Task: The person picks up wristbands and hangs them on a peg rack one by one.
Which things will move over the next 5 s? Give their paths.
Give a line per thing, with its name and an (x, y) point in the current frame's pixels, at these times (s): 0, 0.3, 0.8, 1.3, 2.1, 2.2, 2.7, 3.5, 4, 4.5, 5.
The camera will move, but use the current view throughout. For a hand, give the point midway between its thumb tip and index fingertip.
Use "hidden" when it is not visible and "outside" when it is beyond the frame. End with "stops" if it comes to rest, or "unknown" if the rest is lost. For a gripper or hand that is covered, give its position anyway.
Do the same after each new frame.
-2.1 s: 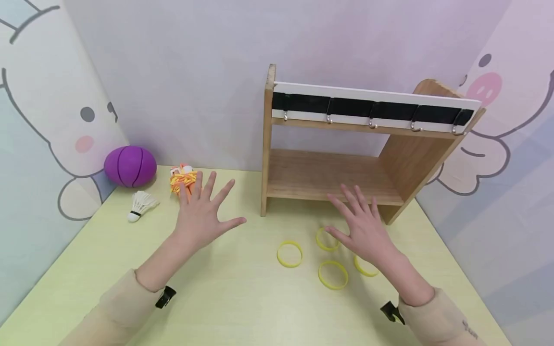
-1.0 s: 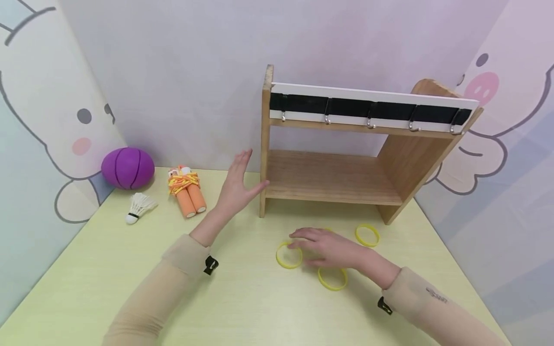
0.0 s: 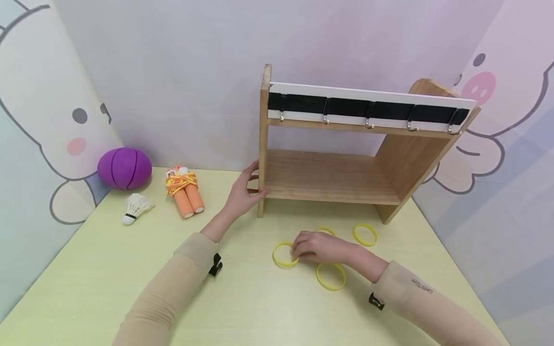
yellow wristband: (286, 255) (286, 252) (291, 241) (297, 230) (290, 169) (289, 159) (287, 127) (280, 133) stops
right hand: (297, 264) (297, 261) (301, 248) (307, 228) (311, 167) (311, 158) (309, 133) (308, 144) (318, 170) (323, 215) (326, 250)

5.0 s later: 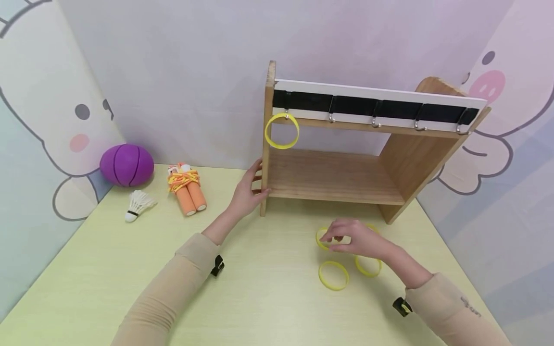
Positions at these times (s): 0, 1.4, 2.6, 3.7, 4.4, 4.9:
yellow wristband: (333, 275) (332, 274) (327, 224) (335, 136) (329, 135) (327, 136)
right hand: (329, 250) (325, 267) (333, 218) (359, 131) (348, 130) (352, 137)

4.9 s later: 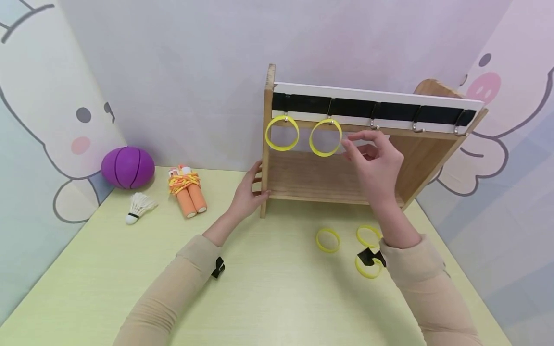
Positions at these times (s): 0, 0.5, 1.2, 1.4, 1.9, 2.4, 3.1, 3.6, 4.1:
yellow wristband: (327, 240) (327, 240) (327, 240) (327, 240) (327, 240) (326, 240) (327, 237) (332, 232) (341, 224)
right hand: (351, 139) (346, 177) (333, 224) (333, 238) (335, 251) (337, 255) (339, 247) (341, 238) (349, 228)

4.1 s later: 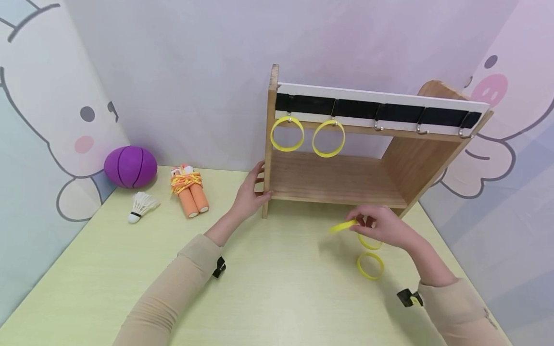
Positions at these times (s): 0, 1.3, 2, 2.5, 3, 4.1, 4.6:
yellow wristband: (344, 226) (394, 164) (380, 140) (374, 144) stops
right hand: (352, 230) (413, 151) (396, 122) (387, 126) (397, 136) (371, 227) (365, 248)

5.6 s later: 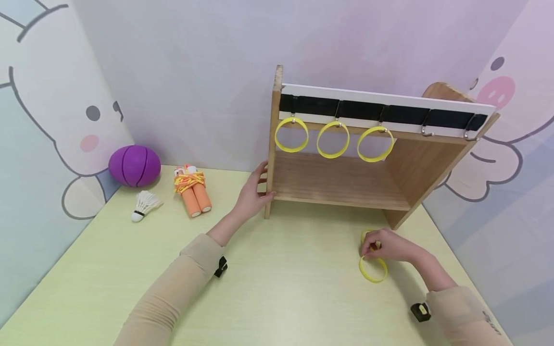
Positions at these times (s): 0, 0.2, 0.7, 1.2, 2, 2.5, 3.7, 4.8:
yellow wristband: (373, 267) (373, 266) (368, 257) (368, 246) (371, 209) (393, 183) (426, 145) (416, 147)
right hand: (367, 260) (368, 259) (371, 251) (373, 240) (390, 205) (420, 177) (457, 136) (440, 162)

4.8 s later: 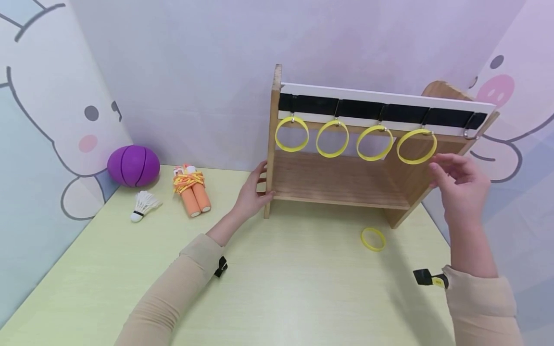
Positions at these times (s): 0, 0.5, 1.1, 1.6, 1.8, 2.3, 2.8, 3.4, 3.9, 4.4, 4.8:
yellow wristband: (373, 239) (373, 239) (373, 239) (373, 239) (373, 239) (373, 239) (373, 240) (371, 238) (370, 231) (374, 223) (380, 217)
right hand: (440, 161) (411, 191) (390, 221) (386, 236) (387, 240) (388, 247) (387, 248) (387, 247) (385, 241) (388, 232) (395, 222)

